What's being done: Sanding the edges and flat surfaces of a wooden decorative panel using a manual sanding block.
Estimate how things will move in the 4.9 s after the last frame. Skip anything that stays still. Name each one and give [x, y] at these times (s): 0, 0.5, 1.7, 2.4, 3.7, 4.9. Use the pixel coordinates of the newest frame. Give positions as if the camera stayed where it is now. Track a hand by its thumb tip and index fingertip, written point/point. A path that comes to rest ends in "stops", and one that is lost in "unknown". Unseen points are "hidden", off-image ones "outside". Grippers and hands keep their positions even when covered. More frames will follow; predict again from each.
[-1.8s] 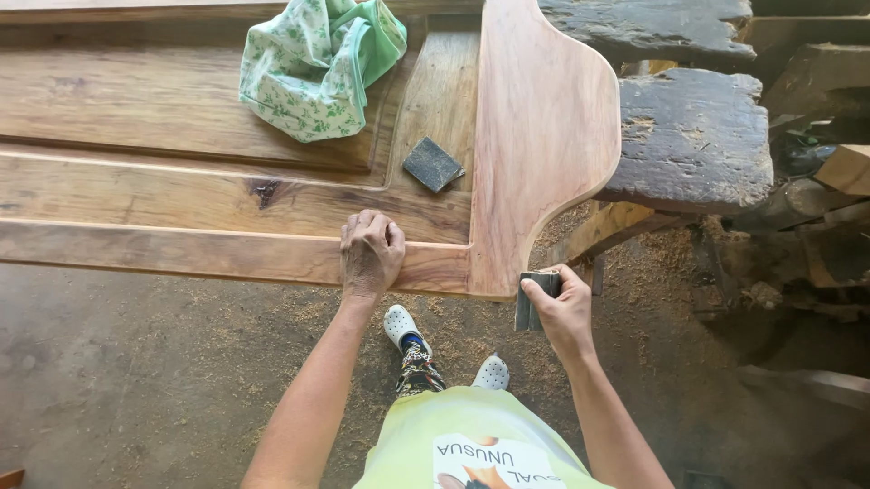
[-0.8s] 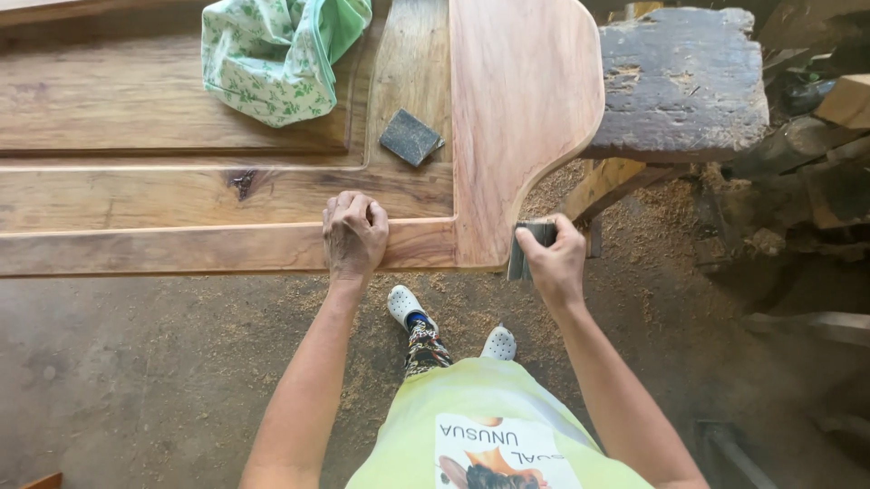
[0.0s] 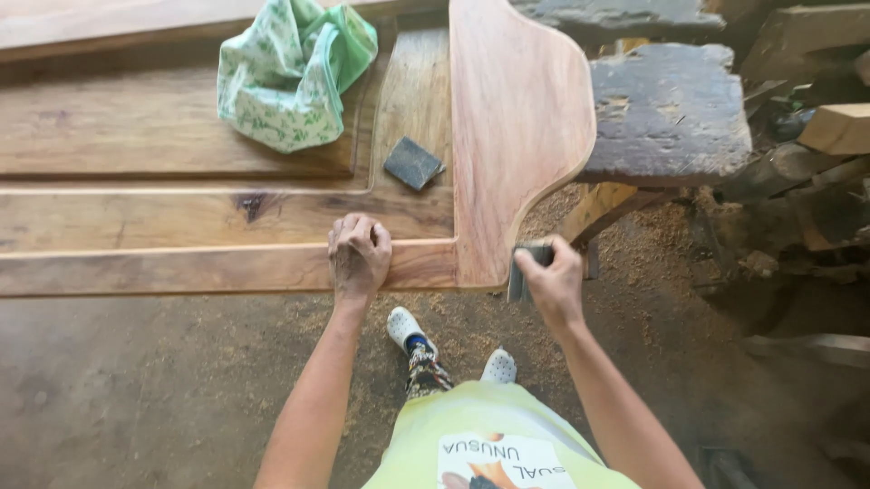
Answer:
dark gray sanding block: [525, 269] [522, 256] [612, 268] [637, 337] [602, 152] [597, 166]
left hand: [375, 229]/[378, 232] [375, 230]/[376, 233] [518, 210]/[502, 163] [580, 165]/[572, 115] [531, 213]/[536, 161] [533, 210]/[539, 157]
right hand: [511, 258]/[517, 256] [507, 246]/[515, 242] [619, 249]/[624, 248] [650, 322]/[654, 321] [596, 132]/[608, 134] [595, 141]/[603, 146]

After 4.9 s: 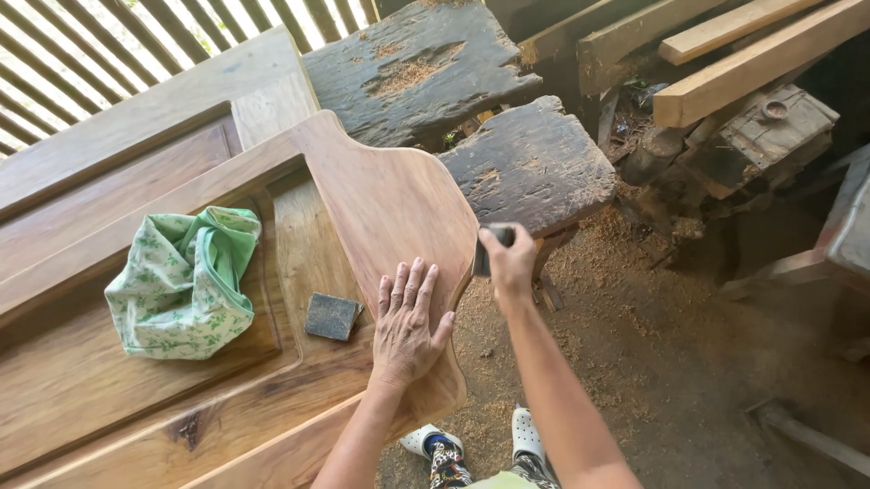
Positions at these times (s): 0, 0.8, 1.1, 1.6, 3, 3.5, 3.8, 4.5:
dark gray sanding block: [489, 250] [486, 219] [485, 275] [478, 286] [470, 285] [475, 277] [457, 334] [460, 325]
left hand: [452, 316]/[434, 268] [451, 316]/[432, 268] [451, 319]/[433, 270] [448, 314]/[433, 268] [434, 309]/[429, 273] stops
right hand: [477, 231]/[486, 231] [471, 209]/[478, 202] [474, 255]/[481, 256] [470, 265]/[479, 272] [461, 269]/[471, 272] [458, 263]/[471, 265] [436, 324]/[449, 321] [431, 317]/[447, 312]

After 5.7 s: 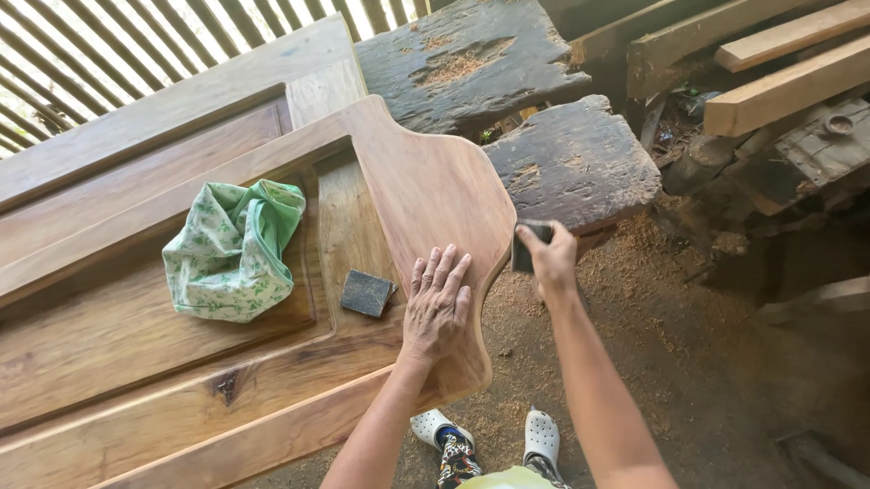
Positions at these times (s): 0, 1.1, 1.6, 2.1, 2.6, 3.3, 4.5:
dark gray sanding block: [527, 246] [532, 218] [525, 201] [514, 166] [593, 208] [580, 224] [541, 247]
left hand: [467, 290]/[468, 257] [471, 294]/[471, 262] [481, 303]/[465, 258] [489, 256]/[466, 222] [475, 190]/[443, 161] [484, 217]/[470, 175] [469, 179]/[453, 161]
right hand: [509, 224]/[520, 226] [514, 203]/[526, 202] [509, 192]/[516, 189] [509, 145]/[508, 148] [585, 189]/[587, 189] [574, 203]/[577, 207] [530, 229]/[532, 231]

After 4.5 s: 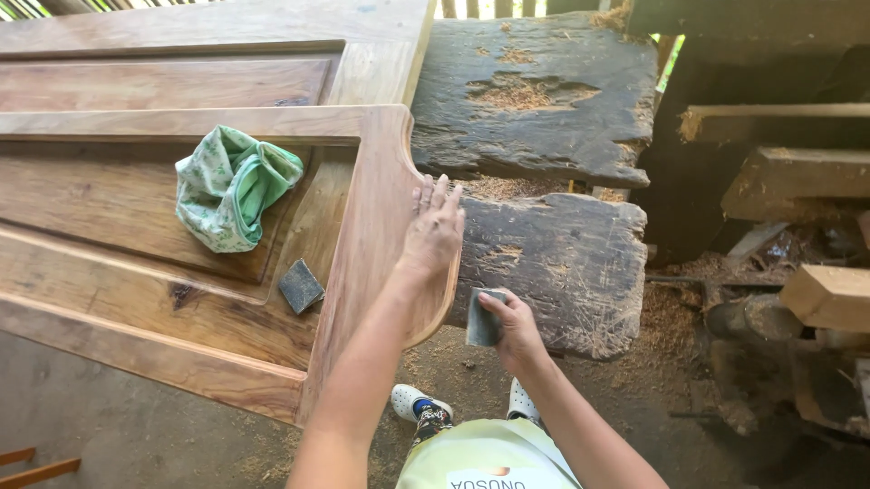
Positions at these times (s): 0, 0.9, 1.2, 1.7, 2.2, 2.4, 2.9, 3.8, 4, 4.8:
dark gray sanding block: [483, 318] [494, 305] [494, 301] [485, 294] [476, 298] [475, 294] [481, 250] [471, 300] [477, 261] [462, 300]
left hand: [459, 213]/[457, 187] [445, 313]/[453, 277] [467, 260]/[462, 224] [437, 331]/[448, 302] [414, 263]/[404, 228] [415, 263]/[406, 229] [412, 267]/[405, 231] [412, 267]/[404, 231] [410, 269]/[403, 233] [409, 264]/[398, 227]
right hand: [481, 296]/[485, 297] [499, 282]/[504, 281] [492, 277]/[503, 273] [480, 271]/[492, 267] [464, 276]/[478, 275] [463, 272]/[476, 275] [469, 229]/[481, 231] [457, 273]/[470, 276] [464, 240]/[477, 245] [448, 276]/[462, 280]

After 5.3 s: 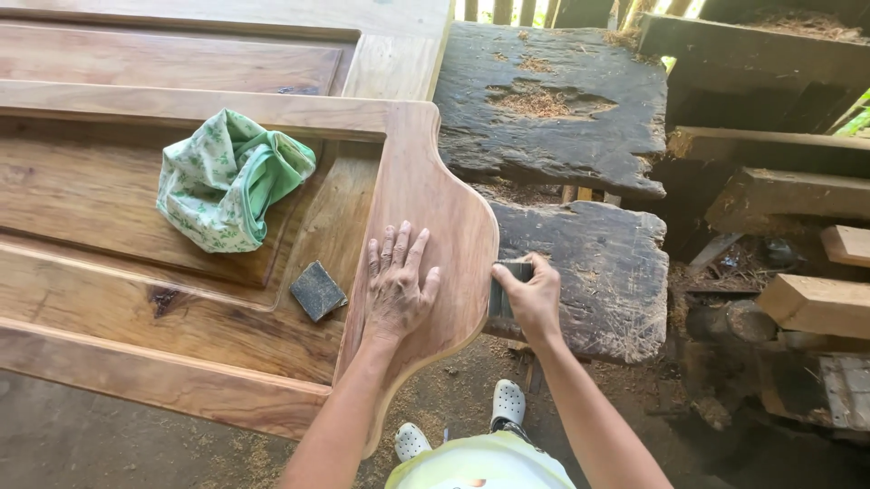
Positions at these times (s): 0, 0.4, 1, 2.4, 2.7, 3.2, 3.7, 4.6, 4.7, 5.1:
dark gray sanding block: [506, 288] [506, 248] [507, 243] [489, 197] [504, 221] [501, 218] [491, 205] [501, 203] stops
right hand: [487, 271]/[500, 273] [488, 236]/[502, 237] [485, 233]/[497, 230] [470, 194]/[477, 186] [485, 220]/[491, 212] [477, 218]/[483, 206] [472, 205]/[477, 194] [482, 206]/[482, 194] stops

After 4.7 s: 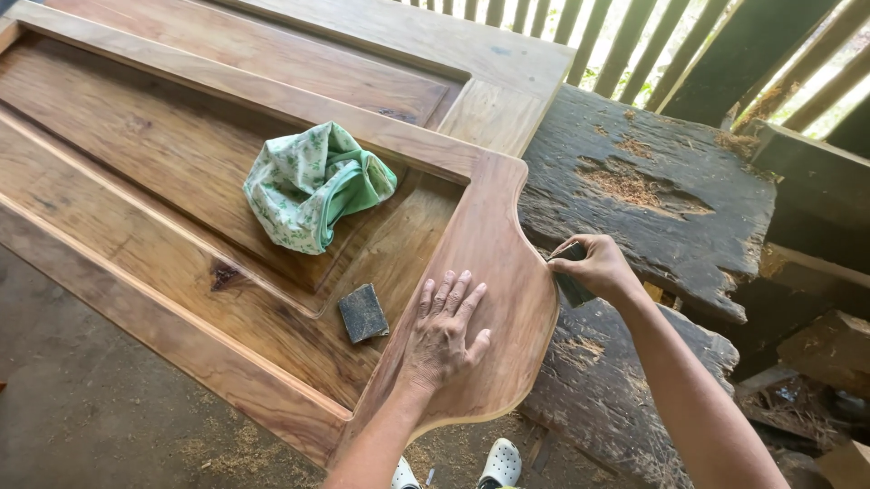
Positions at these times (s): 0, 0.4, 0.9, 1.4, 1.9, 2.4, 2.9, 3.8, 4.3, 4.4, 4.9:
dark gray sanding block: [570, 274] [567, 274] [540, 244] [535, 237] [537, 241] [534, 233] [550, 249] outside outside outside [526, 429]
left hand: [484, 334]/[481, 287] [484, 335]/[482, 288] [482, 335]/[481, 286] [484, 336]/[482, 287] [485, 337]/[482, 287] [487, 334]/[482, 284] [485, 333]/[482, 285] [543, 241]/[537, 224] [547, 395]/[553, 359] [513, 420]/[531, 390] [397, 458]/[424, 438]
right hand: [547, 271]/[550, 259] [543, 269]/[546, 258] [519, 239]/[522, 231] [514, 234]/[517, 227] [514, 237]/[518, 230] [516, 228]/[520, 222] [527, 244]/[532, 234] [724, 467]/[722, 460] [704, 477]/[706, 471] [683, 482]/[686, 472] [551, 419]/[555, 402]

